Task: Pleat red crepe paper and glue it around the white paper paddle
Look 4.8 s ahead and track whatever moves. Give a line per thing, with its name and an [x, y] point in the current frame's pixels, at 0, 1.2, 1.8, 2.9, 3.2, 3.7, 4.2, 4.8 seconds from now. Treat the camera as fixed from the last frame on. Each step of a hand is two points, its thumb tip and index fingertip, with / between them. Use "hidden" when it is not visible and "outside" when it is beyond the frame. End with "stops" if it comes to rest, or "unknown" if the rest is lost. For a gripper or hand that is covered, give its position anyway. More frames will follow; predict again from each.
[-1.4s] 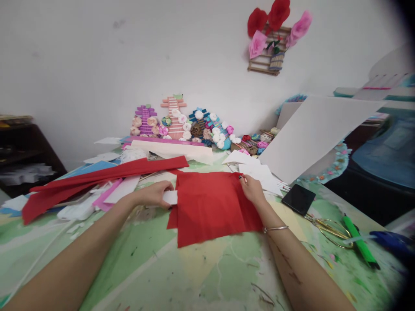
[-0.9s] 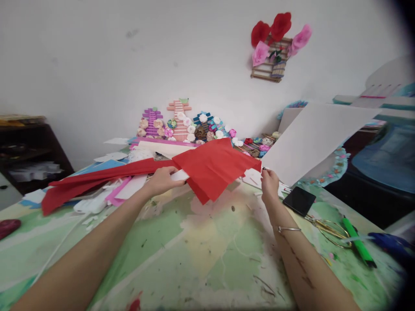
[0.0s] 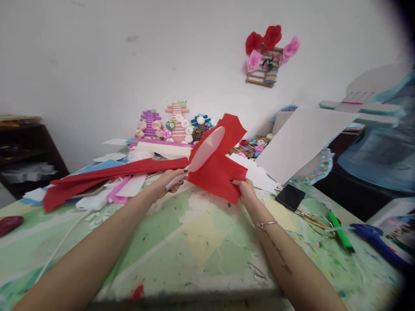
red crepe paper sheet: [217, 164] [215, 164] [214, 180] [213, 185] [217, 188] [213, 184] [219, 181] [218, 184]
white paper paddle: [202, 154] [199, 155] [185, 186] [190, 203] [202, 220] [205, 228] [214, 224] [227, 234]
left hand: [187, 172]/[186, 179] [182, 169]/[185, 180] [188, 190]/[180, 191] [199, 204]/[189, 200] [197, 192]/[183, 203] [193, 178]/[194, 180] [197, 189]/[199, 185] [192, 178]/[195, 182]
right hand: [232, 182]/[233, 176] [238, 185]/[239, 172] [220, 200]/[216, 188] [231, 185]/[229, 185] [234, 189]/[233, 184] [236, 185]/[234, 179] [241, 180]/[241, 176] [242, 179]/[240, 177]

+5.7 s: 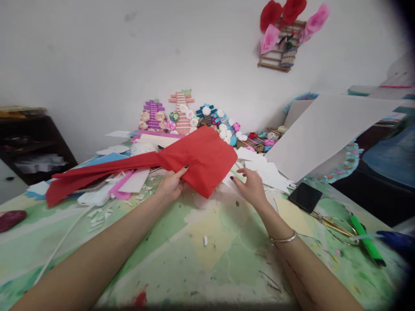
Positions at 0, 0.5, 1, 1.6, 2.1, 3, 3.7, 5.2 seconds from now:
red crepe paper sheet: [202, 160] [200, 153] [199, 154] [205, 157] [205, 155] [201, 151] [198, 151] [231, 189]
white paper paddle: [232, 178] [240, 174] [239, 171] [247, 156] [247, 155] hidden hidden hidden
left hand: [188, 167]/[188, 163] [187, 166]/[189, 162] [187, 167]/[188, 161] [195, 172]/[197, 166] [195, 171]/[197, 165] [189, 166]/[190, 160] [186, 165]/[186, 158] [194, 180]/[206, 180]
right hand: [233, 178]/[236, 175] [210, 189]/[209, 188] [212, 189]/[216, 193] [207, 191]/[207, 188] [209, 191]/[210, 189] [211, 191]/[212, 191] [223, 182]/[222, 182] [259, 167]/[248, 175]

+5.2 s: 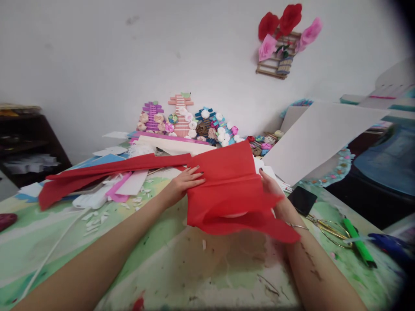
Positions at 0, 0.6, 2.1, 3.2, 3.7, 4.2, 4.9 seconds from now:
red crepe paper sheet: [230, 192] [224, 218] [218, 215] [209, 212] [208, 212] [208, 214] [205, 210]
white paper paddle: hidden [210, 168] [212, 166] [222, 164] [223, 165] [224, 166] [226, 168]
left hand: [194, 183]/[205, 183] [190, 193]/[202, 185] [195, 190]/[188, 193] [188, 187]/[181, 190] [184, 190]/[184, 189] unknown
right hand: [257, 170]/[247, 178] [241, 182]/[245, 190] [241, 195]/[243, 191] [236, 199]/[243, 196] [237, 200]/[239, 198] [237, 201]/[239, 198] [235, 201]/[236, 200]

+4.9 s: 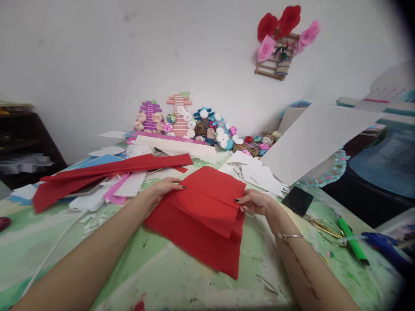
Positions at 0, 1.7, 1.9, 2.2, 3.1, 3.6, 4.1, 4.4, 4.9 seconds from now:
red crepe paper sheet: [204, 212] [196, 205] [196, 206] [196, 206] [196, 206] [196, 204] stops
white paper paddle: [225, 169] [246, 193] [246, 192] [247, 192] [247, 192] [245, 191] stops
blue hot glue gun: [385, 247] [386, 247] [385, 244] [386, 245] [335, 246] [285, 219] [284, 222] stops
left hand: [188, 187]/[188, 185] [213, 233]/[214, 234] [213, 234]/[212, 236] [212, 235]/[212, 237] [212, 231]/[214, 229] [210, 227]/[212, 225] [210, 227]/[213, 224] [209, 239]/[217, 233] [205, 243]/[211, 238]
right hand: [234, 202]/[235, 201] [379, 256]/[393, 269] [381, 255]/[399, 270] [377, 251]/[396, 265] [349, 264]/[338, 245] [299, 233]/[286, 219] [259, 237]/[251, 234] [224, 234]/[226, 236] [217, 238]/[221, 240]

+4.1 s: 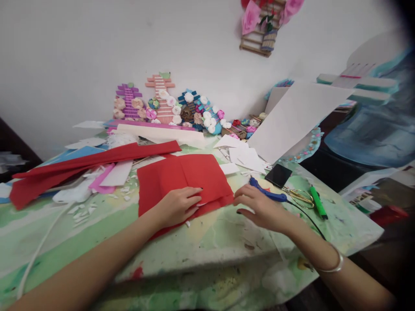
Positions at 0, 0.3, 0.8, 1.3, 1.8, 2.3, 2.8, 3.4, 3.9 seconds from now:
red crepe paper sheet: [183, 185] [183, 181] [182, 183] [182, 185] [182, 181] [180, 180] [180, 178] stops
left hand: [198, 204]/[200, 202] [196, 214]/[204, 208] [193, 217]/[199, 213] [192, 213]/[187, 218] [183, 207]/[186, 211] [182, 203]/[181, 208] [180, 203]/[179, 208] [175, 207]/[173, 207] [151, 208]/[155, 212]
right hand: [241, 208]/[234, 206] [211, 208]/[213, 210] [205, 213]/[208, 214] [210, 208]/[210, 211] [210, 203]/[207, 205] [206, 202]/[207, 205] [210, 199]/[210, 203] [213, 198]/[208, 200] [214, 198]/[207, 200]

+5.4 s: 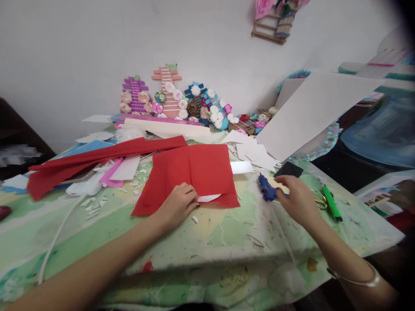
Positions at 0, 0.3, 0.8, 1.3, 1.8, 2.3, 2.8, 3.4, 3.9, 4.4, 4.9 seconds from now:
blue hot glue gun: [268, 189] [272, 193] [270, 191] [272, 191] [251, 202] [223, 208] [222, 208] [232, 207] [222, 206] [226, 204] [224, 203]
left hand: [197, 201]/[195, 204] [199, 204]/[198, 209] [201, 209]/[200, 213] [197, 207]/[198, 208] [198, 205]/[198, 204] [196, 202]/[196, 205] [198, 203]/[195, 205] [200, 204]/[197, 205] [196, 201]/[196, 203] stops
right hand: [278, 190]/[273, 184] [290, 205]/[287, 190] [279, 197]/[274, 191] [278, 199]/[277, 193] [246, 209]/[249, 210] [223, 215]/[224, 217] [223, 215]/[222, 215] [231, 213]/[227, 209] [221, 213]/[217, 208] [224, 211]/[222, 210] [225, 210]/[221, 207]

